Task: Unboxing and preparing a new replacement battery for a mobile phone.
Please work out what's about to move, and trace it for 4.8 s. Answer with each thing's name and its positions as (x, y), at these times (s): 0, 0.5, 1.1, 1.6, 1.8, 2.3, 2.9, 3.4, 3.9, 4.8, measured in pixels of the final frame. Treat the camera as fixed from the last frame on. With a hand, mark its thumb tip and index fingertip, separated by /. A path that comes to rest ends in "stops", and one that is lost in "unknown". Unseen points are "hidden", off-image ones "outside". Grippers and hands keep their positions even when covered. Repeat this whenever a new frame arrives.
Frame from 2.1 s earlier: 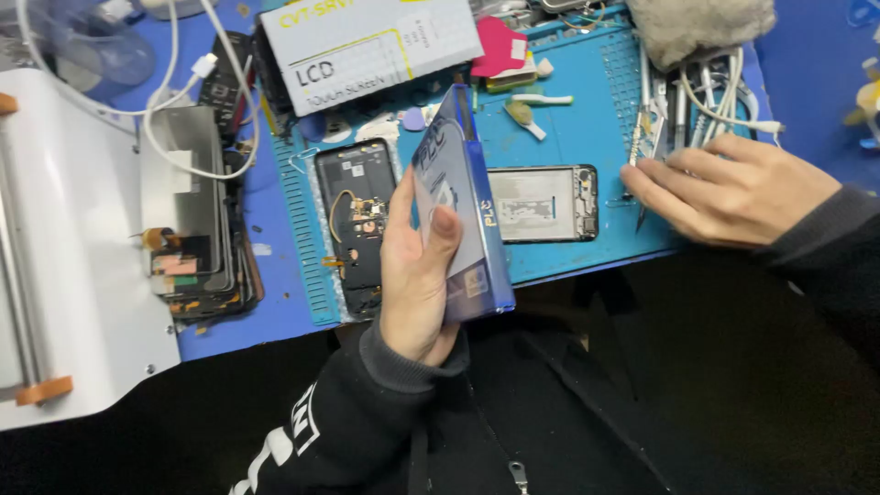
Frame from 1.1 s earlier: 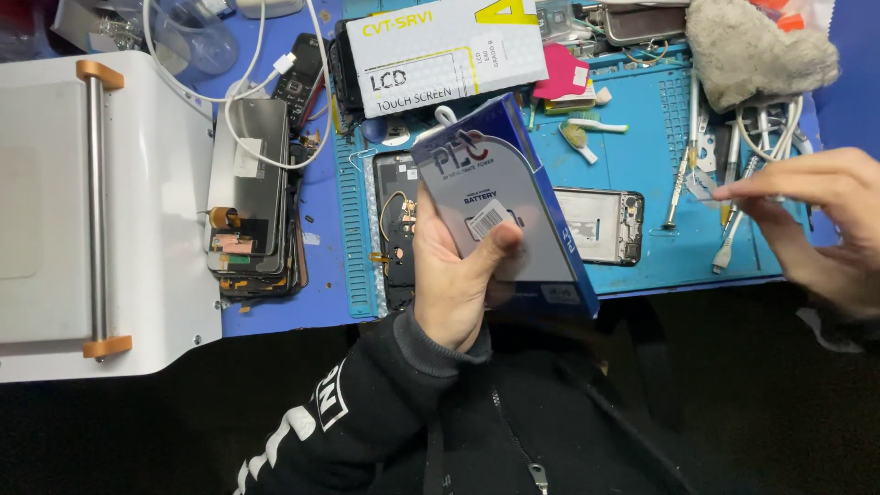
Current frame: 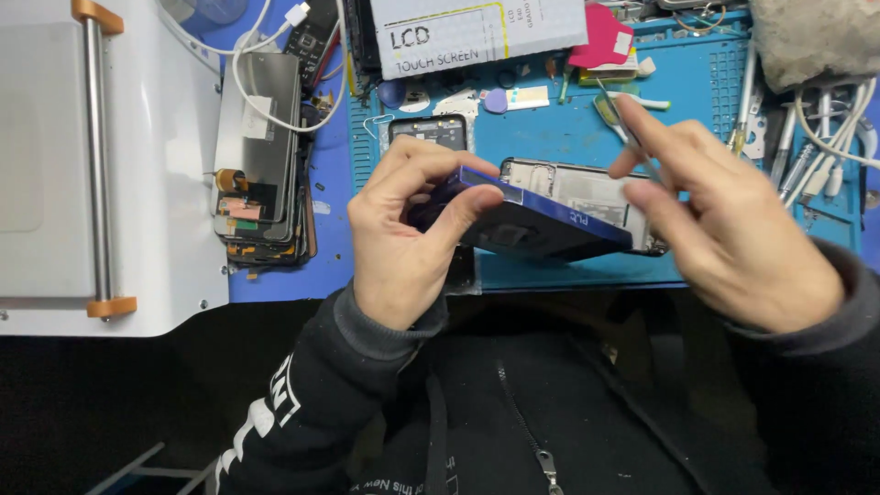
blue and white battery box: (529, 217) (528, 211) (537, 192) (517, 253) (519, 254) (510, 259) (490, 262) (517, 213) (508, 224) (511, 219)
metal scalpel: (635, 138) (783, 68) (750, 133) (721, 150) (716, 131) (715, 109) (761, 120) (717, 149) (698, 151) (687, 165)
clear plastic wrap with barcode sticker: (520, 228) (520, 222) (544, 203) (517, 257) (519, 258) (508, 266) (482, 255) (510, 221) (501, 231) (507, 233)
left hand: (499, 195)/(487, 170) (481, 189)/(480, 127) (525, 210)/(517, 125) (510, 195)/(502, 138) (510, 192)/(506, 135) (513, 197)/(510, 148) (453, 154)/(466, 125) (439, 147)/(441, 121) (441, 152)/(436, 122) (463, 176)/(423, 149)
right hand: (630, 194)/(615, 101) (797, 111)/(793, 49) (735, 134)/(714, 147) (648, 143)/(689, 135) (645, 127)/(686, 111) (640, 127)/(659, 108) (747, 120)/(776, 118) (672, 147)/(689, 136) (653, 149)/(663, 144) (648, 153)/(663, 151)

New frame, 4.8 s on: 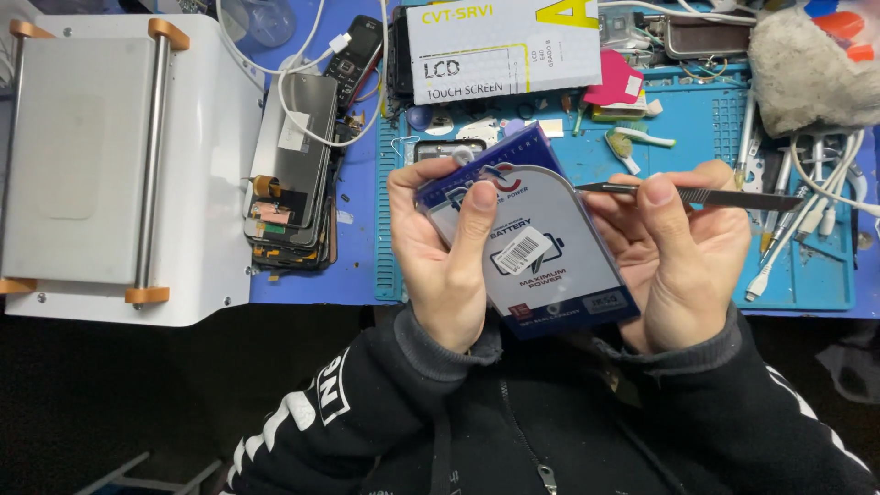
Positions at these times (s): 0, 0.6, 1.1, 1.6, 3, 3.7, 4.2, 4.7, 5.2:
blue and white battery box: (528, 234) (536, 234) (534, 231) (524, 227) (517, 241) (541, 251) (552, 265) (524, 267) (521, 239)
metal scalpel: (690, 195) (722, 200) (706, 193) (654, 183) (686, 223) (684, 214) (696, 196) (832, 112) (743, 158)
clear plastic wrap with barcode sticker: (524, 246) (529, 245) (526, 239) (517, 230) (507, 246) (531, 257) (545, 268) (514, 269) (515, 245)
left hand: (488, 191)/(452, 167) (466, 187)/(452, 168) (462, 177)/(453, 161) (468, 169)/(452, 160) (448, 176)/(449, 166) (472, 195)/(462, 178) (492, 201)/(480, 187) (473, 190)/(466, 175) (478, 167)/(473, 151)
right hand: (655, 182)/(669, 182) (675, 174)/(703, 190) (651, 172)/(680, 175) (619, 157)/(632, 164) (628, 188)/(667, 190) (635, 178)/(673, 178) (648, 156)/(685, 164) (822, 104)/(853, 71) (712, 176)/(747, 129)

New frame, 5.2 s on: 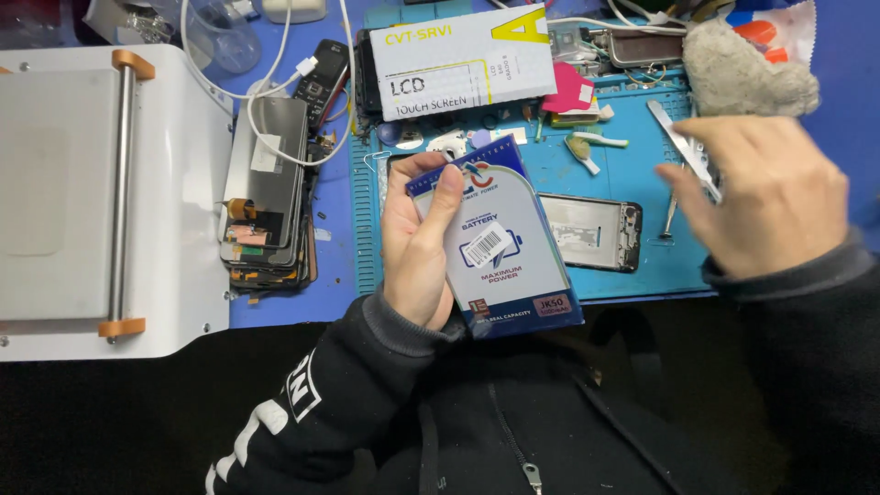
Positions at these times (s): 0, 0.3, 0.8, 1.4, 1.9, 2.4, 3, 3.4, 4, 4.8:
blue and white battery box: (495, 239) (507, 247) (508, 253) (509, 253) (508, 256) (514, 286) (510, 293) (521, 274) (483, 251) (496, 216)
metal scalpel: (683, 148) (656, 119) stops
clear plastic wrap with barcode sticker: (490, 245) (502, 251) (504, 257) (505, 259) (507, 262) (509, 284) (502, 288) (521, 281) (483, 263) (500, 227)
left hand: (449, 174)/(444, 160) (471, 182)/(460, 171) (486, 187)/(467, 183) (484, 191)/(469, 178) (493, 194)/(469, 183) (487, 205)/(482, 188) (476, 196)/(482, 177) (543, 250)/(570, 207) (457, 227)/(514, 163) (488, 195)/(445, 138)
right hand: (663, 169)/(688, 125) (556, 192)/(551, 180) (567, 194)/(564, 196) (566, 183)/(564, 188) (552, 188)/(563, 154) (569, 185)/(553, 166) (560, 176)/(551, 173) (552, 159)/(544, 154) (641, 124)/(634, 120) (588, 156)/(567, 128)

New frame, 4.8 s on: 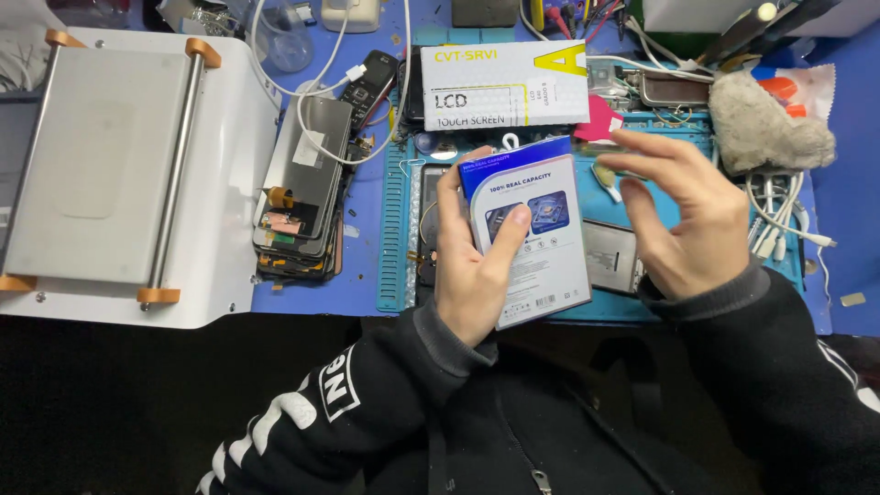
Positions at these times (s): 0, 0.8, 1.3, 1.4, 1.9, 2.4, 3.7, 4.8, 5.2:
blue and white battery box: (529, 231) (616, 261) (601, 268) (600, 265) (600, 275) (610, 264) (646, 228) (569, 217) (575, 224)
clear plastic wrap with barcode sticker: (532, 242) (620, 264) (603, 271) (602, 268) (603, 278) (609, 267) (640, 228) (567, 229) (571, 236)
left hand: (524, 211)/(488, 154) (531, 196)/(568, 144) (541, 227)/(561, 190) (532, 228)/(557, 184) (523, 222)/(545, 191) (532, 209)/(547, 191) (604, 225)/(560, 249) (518, 174)/(516, 172) (513, 208)/(504, 204)
right hand: (621, 184)/(604, 156) (641, 217)/(609, 187) (618, 230)/(589, 195) (620, 229)/(592, 191) (615, 232)/(590, 197) (632, 224)/(607, 190) (670, 142)/(585, 156) (609, 172)/(583, 156) (618, 168)/(607, 143)

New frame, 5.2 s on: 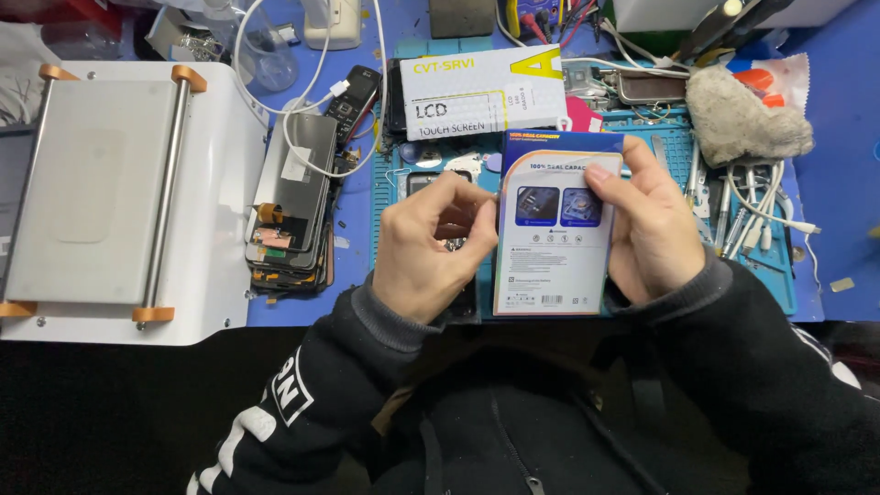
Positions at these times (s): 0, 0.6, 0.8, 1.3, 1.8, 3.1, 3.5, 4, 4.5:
blue and white battery box: (558, 224) (564, 225) (567, 222) (589, 211) (589, 199) (561, 207) (544, 195) (516, 180) (563, 184)
clear plastic wrap with barcode sticker: (555, 237) (558, 238) (561, 235) (582, 232) (582, 221) (561, 223) (568, 218) (617, 194) (556, 216)
left hand: (497, 211)/(488, 207) (508, 200)/(511, 177) (514, 198)/(515, 186) (523, 222)/(526, 209) (561, 203)/(515, 99) (553, 220)/(518, 120) (538, 236)/(491, 113) (496, 179)/(474, 118) (529, 184)/(515, 112)
right hand: (597, 169)/(588, 145) (601, 162)/(598, 136) (593, 147)/(599, 147) (645, 114)/(646, 137) (608, 108)/(615, 107) (587, 236)/(566, 199) (629, 213)/(628, 189) (707, 216)/(702, 191) (612, 192)/(613, 139)

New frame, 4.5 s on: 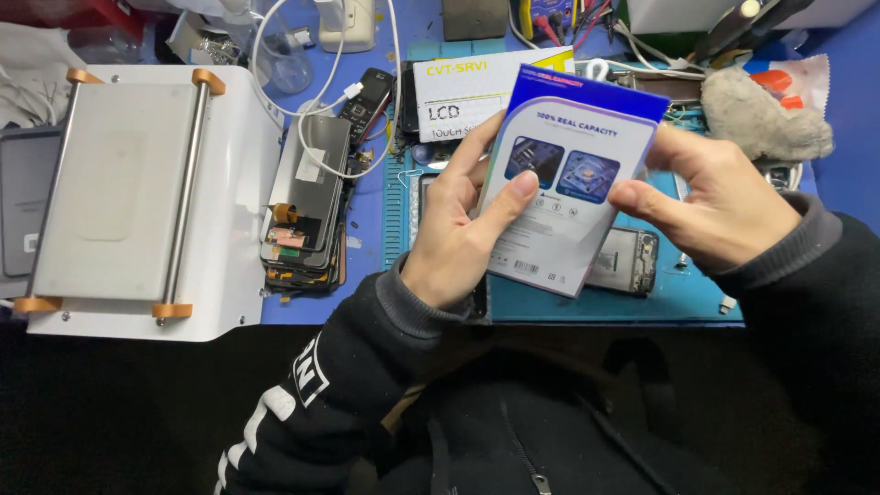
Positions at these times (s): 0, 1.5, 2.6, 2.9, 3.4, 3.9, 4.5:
blue and white battery box: (568, 180) (623, 156) (650, 131) (642, 131) (672, 121) (645, 195) (672, 206)
clear plastic wrap with barcode sticker: (561, 213) (586, 222) (603, 276) (577, 262) (596, 287) (548, 278) (561, 290)
left hand: (532, 181)/(518, 108) (542, 171)/(553, 154) (532, 278)/(554, 272) (595, 262)/(559, 186) (595, 268)/(611, 271) (498, 238)/(520, 202) (542, 224)/(552, 231)
right hand: (617, 187)/(619, 134) (678, 130)/(661, 102) (714, 89)/(693, 79) (709, 89)/(697, 79) (749, 83)/(729, 70) (686, 160)/(693, 133) (740, 224)/(762, 160)

